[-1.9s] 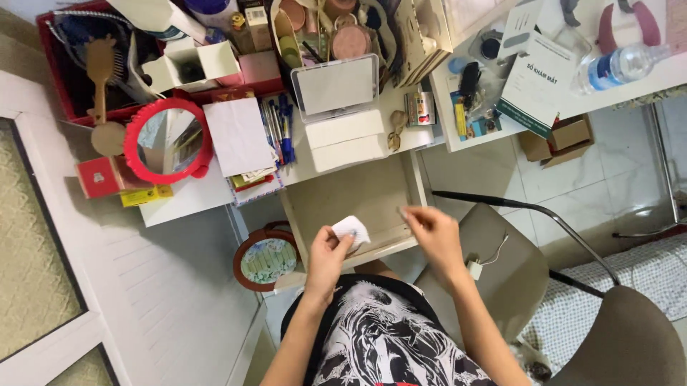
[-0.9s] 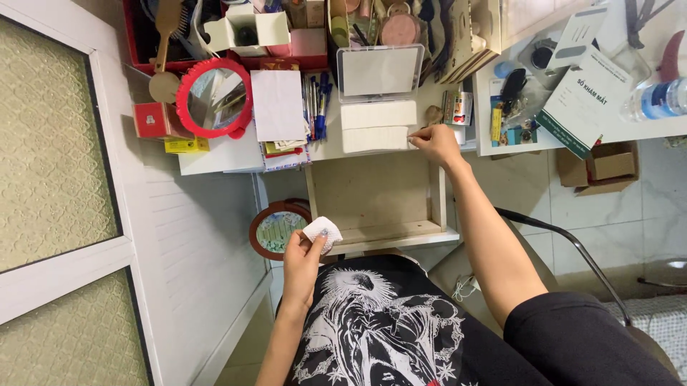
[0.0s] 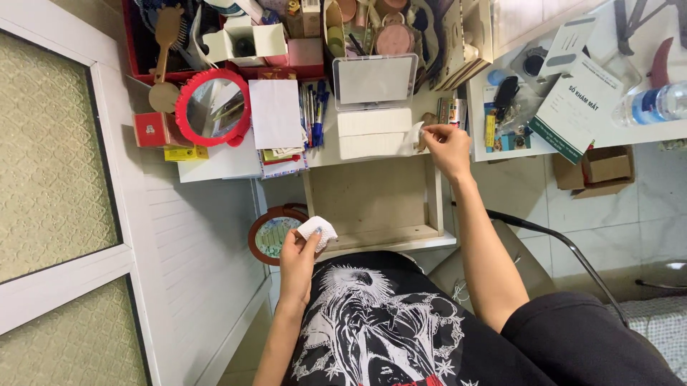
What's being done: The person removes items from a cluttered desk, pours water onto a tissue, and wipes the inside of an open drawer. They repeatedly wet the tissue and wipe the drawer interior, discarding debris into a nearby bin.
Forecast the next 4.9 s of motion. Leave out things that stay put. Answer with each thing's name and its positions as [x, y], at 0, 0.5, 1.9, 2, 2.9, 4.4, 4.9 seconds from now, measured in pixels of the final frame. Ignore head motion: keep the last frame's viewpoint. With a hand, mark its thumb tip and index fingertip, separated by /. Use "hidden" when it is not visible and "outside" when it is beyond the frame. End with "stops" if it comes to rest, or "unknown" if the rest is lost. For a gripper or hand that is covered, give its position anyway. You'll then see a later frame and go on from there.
white wiping tissue: [317, 232] [321, 232] [416, 197] [411, 197] [368, 231] [389, 207] [399, 214]
white rectangular tissue pad: [413, 137] [367, 127] stops
clear plastic water bottle with blue label: [655, 105] [655, 105] [670, 126] [607, 162] [402, 278] [680, 100] [678, 98]
left hand: [319, 230]/[312, 233] [325, 234]/[320, 222] [408, 203]/[399, 183] [406, 200]/[406, 189] [363, 246]/[373, 237] [383, 208]/[383, 204] [393, 212]/[390, 210]
right hand: [422, 137]/[421, 132] [414, 165]/[418, 146] [634, 139]/outside [578, 176]/[641, 137] [389, 286]/[394, 237] [652, 99]/outside [467, 193]/[456, 195]

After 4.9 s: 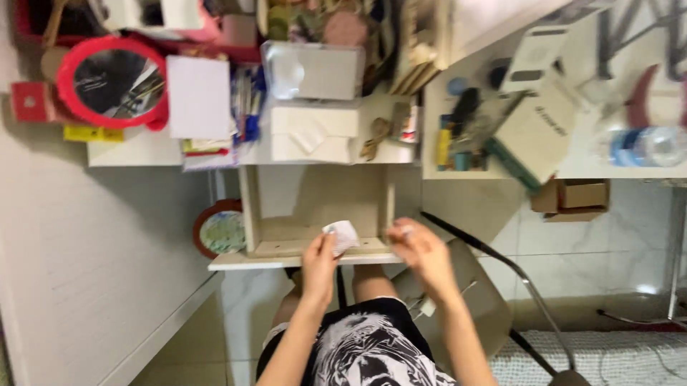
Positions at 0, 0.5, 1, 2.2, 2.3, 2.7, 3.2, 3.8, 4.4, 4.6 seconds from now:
white wiping tissue: [340, 236] [318, 226] [355, 165] hidden hidden hidden hidden hidden hidden [381, 209]
left hand: [333, 233]/[332, 229] [273, 246]/[265, 237] [235, 280]/[228, 279] [262, 263]/[256, 262] stops
right hand: [410, 224]/[401, 222] [320, 228]/[322, 225] [328, 184]/[350, 170] [268, 181]/[274, 161] [294, 175]/[301, 162] [354, 157]/[372, 147] [355, 155]/[365, 144] [347, 173]/[372, 163] [368, 183]/[377, 181] [347, 200]/[376, 198]

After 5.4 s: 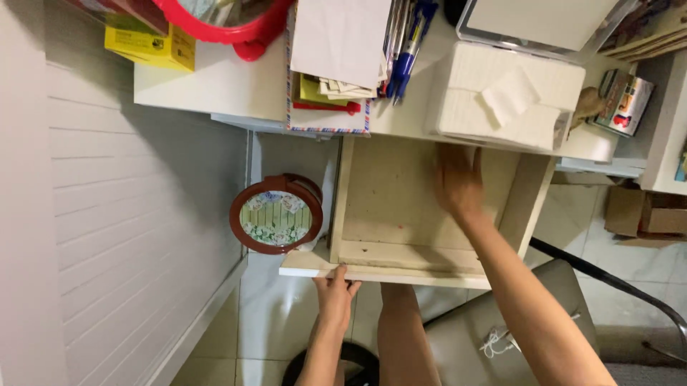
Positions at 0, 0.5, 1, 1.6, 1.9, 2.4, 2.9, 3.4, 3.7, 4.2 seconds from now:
white wiping tissue: hidden hidden [352, 216] [351, 235] [390, 234] [392, 180] stops
left hand: [343, 266]/[334, 270] [343, 272]/[333, 268] [340, 270]/[326, 271] [341, 268]/[318, 264] [341, 269]/[317, 264] [341, 270]/[318, 267] [340, 268]/[318, 263] [340, 268]/[317, 264] stops
right hand: [435, 168]/[433, 151] [374, 183]/[367, 165] [369, 242]/[349, 227] [381, 252]/[354, 248] [424, 256]/[397, 249] [407, 224]/[398, 210] [401, 233]/[402, 229] [414, 233]/[414, 226] [412, 230]/[411, 229] [406, 229]/[409, 229]

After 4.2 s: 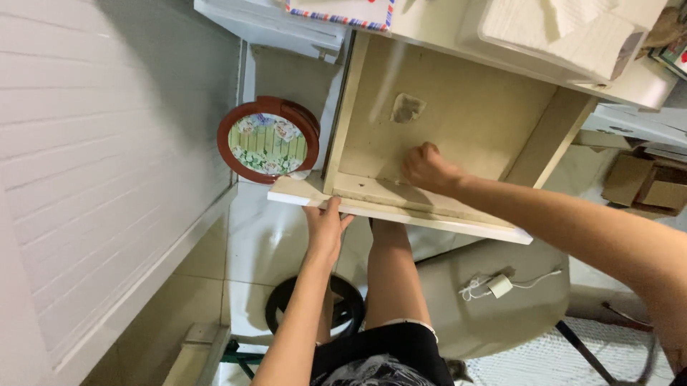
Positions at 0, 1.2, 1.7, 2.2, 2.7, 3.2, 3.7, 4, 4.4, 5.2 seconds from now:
white wiping tissue: [407, 108] [407, 108] [407, 108] [407, 108] [407, 102] [362, 88] [377, 111] [385, 123] [385, 65] [367, 81]
round brown bin lid with floral top: [267, 143] [260, 132] [243, 103] [241, 103] [252, 120] [252, 98] [253, 99] [250, 105] [262, 122] [262, 122]
left hand: [339, 193]/[310, 188] [236, 166]/[264, 176] [195, 107]/[241, 127] [241, 109]/[186, 104] [238, 133]/[215, 152] [209, 105]/[216, 118] [214, 91]/[222, 112] [210, 102]/[213, 122] [240, 163]/[235, 179] [284, 250]/[273, 246]
right hand: [414, 166]/[417, 166] [374, 255]/[378, 260] [264, 195]/[274, 199] [391, 181]/[391, 153] [396, 137]/[400, 98] [371, 116]/[365, 84] [441, 90]/[459, 65] [389, 144]/[380, 115] [384, 103]/[383, 68] [386, 120]/[361, 94]

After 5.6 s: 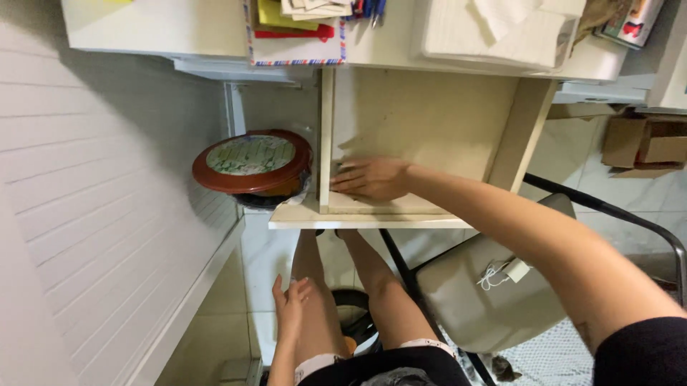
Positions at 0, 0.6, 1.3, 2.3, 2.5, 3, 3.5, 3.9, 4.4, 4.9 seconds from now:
white wiping tissue: [339, 172] [342, 178] [413, 150] [444, 110] [410, 111] [426, 144] [425, 144] [364, 173] [449, 124] [481, 96]
left hand: [291, 283]/[280, 277] [327, 266]/[327, 248] [354, 262]/[333, 233] [353, 257]/[333, 227] [352, 253]/[331, 225] [353, 253]/[331, 227] [350, 258]/[329, 232] [356, 262]/[331, 232] [360, 264]/[330, 232] [363, 262]/[333, 230]
right hand: [355, 201]/[332, 191] [362, 197]/[339, 189] [431, 180]/[413, 152] [445, 150]/[437, 117] [418, 156]/[412, 117] [425, 179]/[424, 143] [442, 173]/[427, 139] [390, 182]/[366, 170] [467, 156]/[448, 133] [458, 139]/[468, 105]

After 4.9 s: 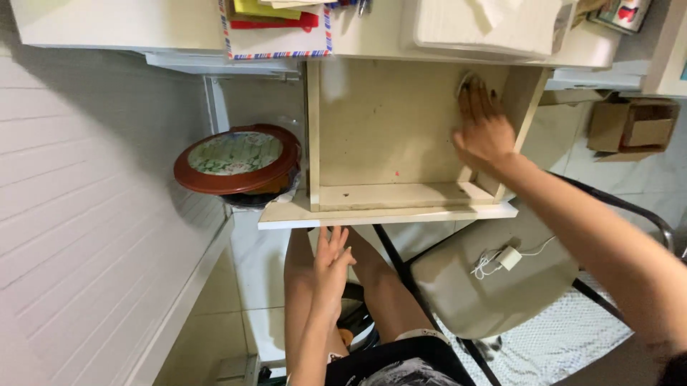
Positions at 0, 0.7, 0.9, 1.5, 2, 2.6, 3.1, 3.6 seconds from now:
white wiping tissue: [468, 83] [478, 99] [422, 104] [476, 125] [430, 142] [471, 135] [469, 165] [447, 145]
right hand: [445, 128]/[455, 91] [431, 106]/[467, 96] [388, 117]/[421, 97] [436, 125]/[470, 127] [396, 143]/[423, 139] [431, 130]/[463, 135] [438, 134]/[464, 163] [423, 118]/[446, 143]

